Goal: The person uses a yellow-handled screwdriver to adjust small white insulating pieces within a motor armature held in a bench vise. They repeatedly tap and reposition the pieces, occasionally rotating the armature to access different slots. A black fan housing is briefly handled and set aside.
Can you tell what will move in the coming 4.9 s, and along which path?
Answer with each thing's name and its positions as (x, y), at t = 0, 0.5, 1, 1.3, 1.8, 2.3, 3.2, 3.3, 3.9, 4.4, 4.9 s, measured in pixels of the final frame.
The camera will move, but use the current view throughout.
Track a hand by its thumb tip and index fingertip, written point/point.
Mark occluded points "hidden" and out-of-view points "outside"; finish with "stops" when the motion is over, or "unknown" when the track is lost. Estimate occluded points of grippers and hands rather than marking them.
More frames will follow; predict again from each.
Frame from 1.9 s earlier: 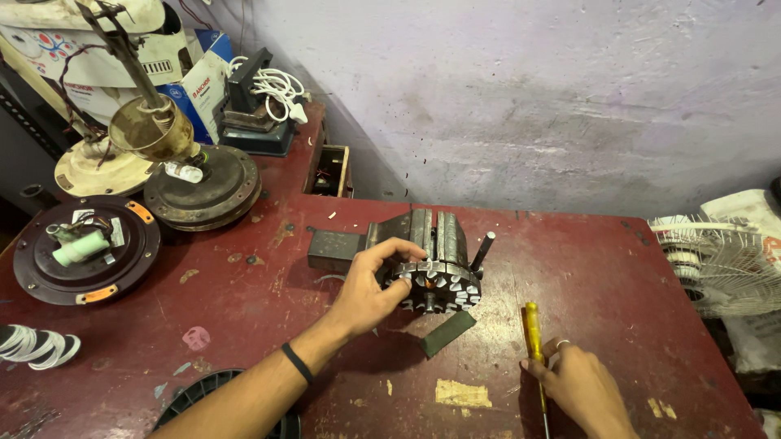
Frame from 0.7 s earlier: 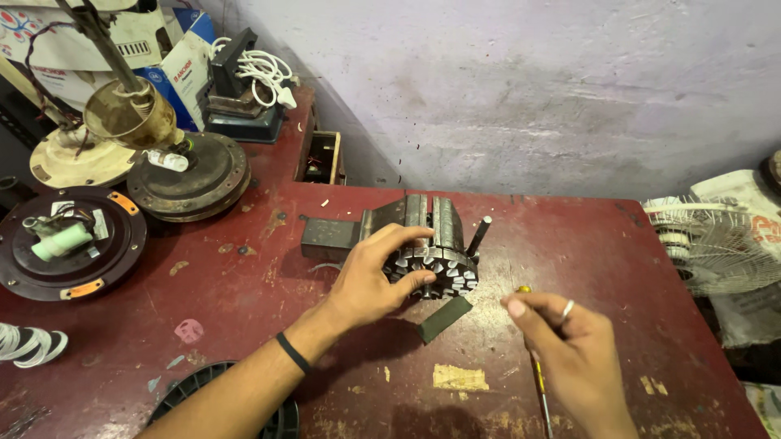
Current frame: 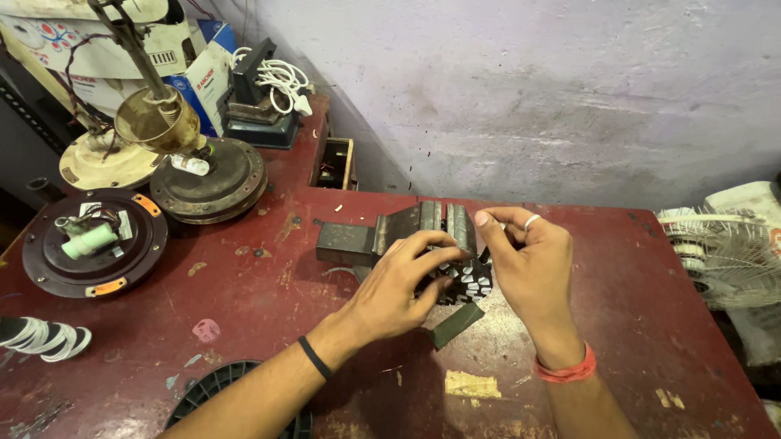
yellow-handled screwdriver: (550, 361) (550, 361) (550, 361) (550, 361) (550, 361) (550, 361) (555, 356) (554, 355) (563, 323) (486, 312) (479, 310)
left hand: (445, 284)/(461, 252) (432, 282)/(446, 239) (418, 280)/(439, 247) (410, 278)/(427, 252) (429, 284)/(431, 256) (446, 285)/(447, 246) (453, 283)/(454, 241) (450, 285)/(453, 241) (413, 285)/(405, 298) (440, 317)/(416, 339) (438, 343)/(423, 359)
right hand: (483, 217)/(480, 218) (457, 291)/(455, 279) (438, 282)/(439, 275) (434, 285)/(435, 277) (442, 322)/(442, 310) (411, 390)/(407, 379) (544, 362)/(558, 350) (548, 364)/(559, 352) (553, 331)/(555, 321) (507, 331)/(502, 328) (498, 329)/(491, 326)

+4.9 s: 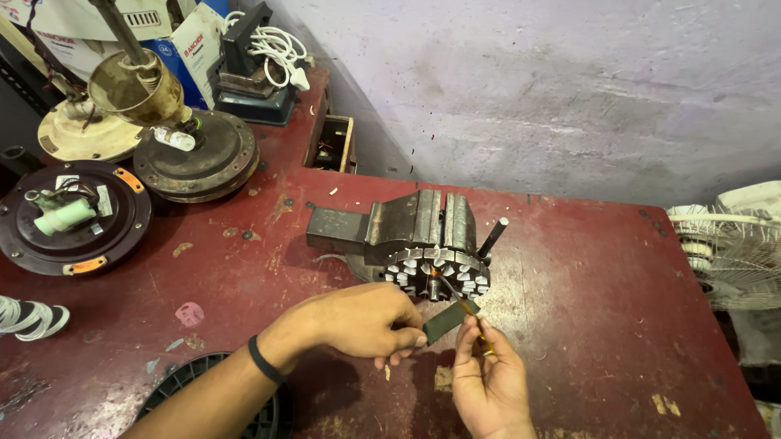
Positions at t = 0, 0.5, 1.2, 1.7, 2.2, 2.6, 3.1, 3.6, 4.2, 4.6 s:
yellow-handled screwdriver: (469, 307) (457, 308) (459, 308) (506, 338) (535, 348) (533, 353) (530, 365) stops
left hand: (422, 340)/(405, 356) (418, 353)/(390, 366) (415, 356)/(388, 369) (422, 376)/(399, 390) (445, 421)/(415, 436) outside (450, 379)/(434, 407) (425, 256)/(411, 299) (438, 272)/(406, 307) (434, 283)/(404, 310)
right hand: (489, 324)/(482, 320) (473, 316)/(458, 307) (475, 316)/(459, 310) (518, 329)/(510, 329) (527, 345)/(542, 339) (464, 319)/(469, 294) (443, 298)/(445, 286) (440, 281)/(445, 275) (440, 291)/(433, 248) (444, 285)/(436, 240)

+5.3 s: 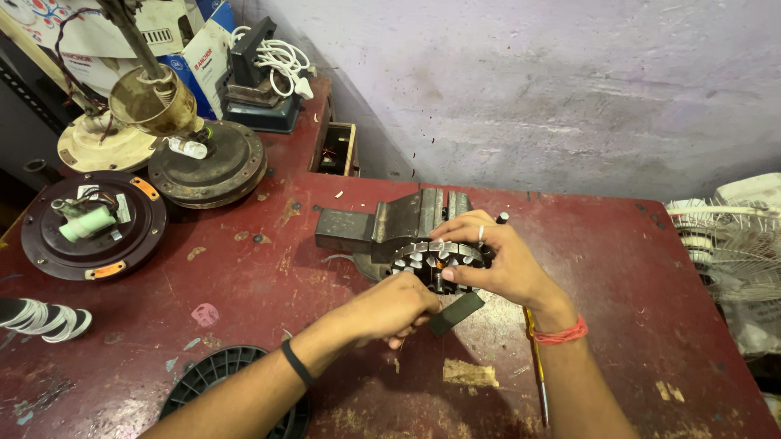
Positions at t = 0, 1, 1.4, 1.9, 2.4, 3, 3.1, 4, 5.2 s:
left hand: (436, 303)/(411, 322) (442, 356)/(406, 366) (449, 368)/(407, 374) (453, 382)/(413, 390) (459, 424)/(416, 432) (437, 246)/(424, 292) (438, 247)/(418, 290) (428, 255)/(410, 294) (447, 328)/(416, 347)
right hand: (448, 279)/(437, 246) (449, 280)/(449, 246) (440, 273)/(448, 247) (453, 261)/(454, 242) (438, 296)/(439, 272) (454, 273)/(455, 260) (450, 272)/(462, 251) (439, 267)/(437, 226) (442, 281)/(445, 249)

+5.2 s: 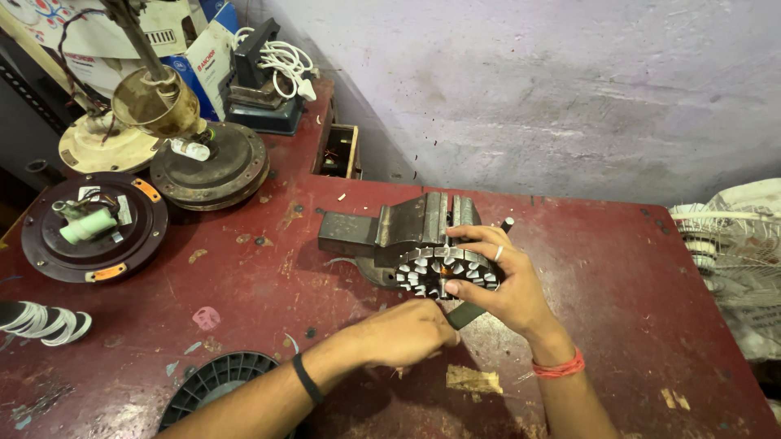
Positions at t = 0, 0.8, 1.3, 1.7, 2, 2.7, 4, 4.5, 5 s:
left hand: (454, 337)/(422, 357) (470, 406)/(417, 403) (482, 357)/(427, 383) (443, 257)/(414, 302) (443, 257)/(416, 301) (430, 264)/(424, 296) (442, 288)/(437, 309) (442, 298)/(432, 324) (435, 309)/(441, 330)
right hand: (449, 289)/(451, 257) (450, 280)/(459, 251) (453, 289)/(452, 274) (461, 273)/(472, 261) (452, 271)/(455, 247) (455, 276)/(458, 243) (452, 290)/(450, 251) (450, 278)/(456, 252) (451, 280)/(454, 254)

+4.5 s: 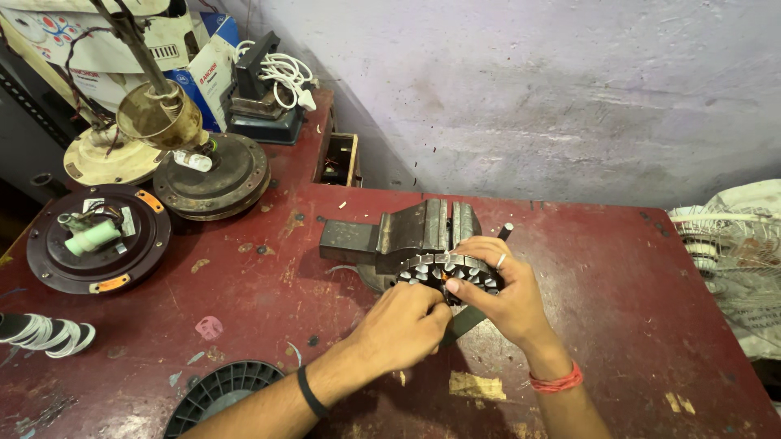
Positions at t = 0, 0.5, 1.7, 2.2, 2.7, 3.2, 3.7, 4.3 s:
yellow-handled screwdriver: hidden hidden (646, 319) (590, 375) (585, 350) (529, 255) (470, 219) (603, 364)
left hand: (443, 307)/(433, 333) (436, 318)/(442, 339) (440, 282)/(441, 234) (448, 289)/(451, 249) (443, 291)/(452, 255) (447, 291)/(453, 258) (449, 289)/(455, 256) (450, 287)/(452, 251)
right hand: (450, 286)/(456, 260) (451, 289)/(454, 263) (630, 322)/(635, 304) (566, 364)/(591, 350) (556, 335)/(578, 323) (496, 262)/(509, 244) (447, 221)/(458, 217) (588, 367)/(599, 348)

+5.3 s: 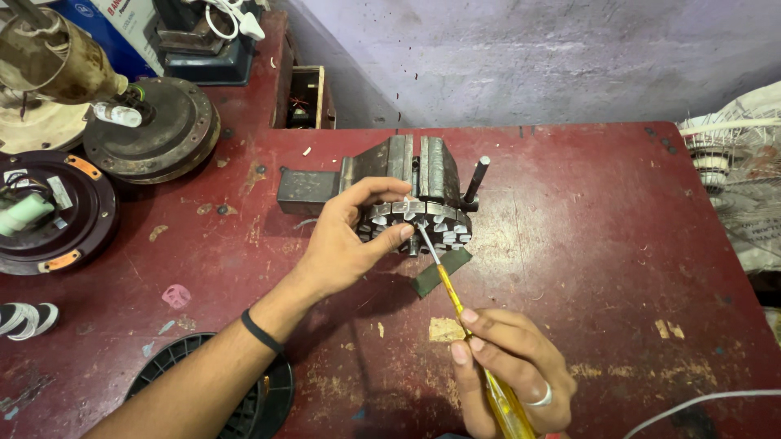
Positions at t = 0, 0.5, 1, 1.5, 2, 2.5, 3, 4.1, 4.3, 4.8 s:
yellow-handled screwdriver: (470, 332) (474, 338) (475, 332) (470, 340) (567, 315) (554, 320) (551, 349) stops
black spool of copper wire: (209, 394) (209, 394) (209, 394) (209, 394) (209, 394) (209, 394) (209, 394) (228, 433) (226, 364) (165, 412)
left hand: (410, 233)/(408, 191) (410, 234)/(409, 193) (409, 234)/(408, 192) (409, 236)/(408, 193) (362, 221)/(387, 186) (349, 210)/(371, 189) (312, 171)/(333, 154) outside/(160, 326) outside/(152, 274) outside/(104, 333)
right hand: (457, 337)/(472, 340) (460, 341)/(476, 347) (457, 328)/(472, 330) (448, 329)/(464, 333) (543, 283)/(552, 282) (538, 307)/(559, 300) (346, 376)/(352, 361) (355, 378)/(325, 384) (394, 385)/(374, 391) (508, 368)/(499, 374)

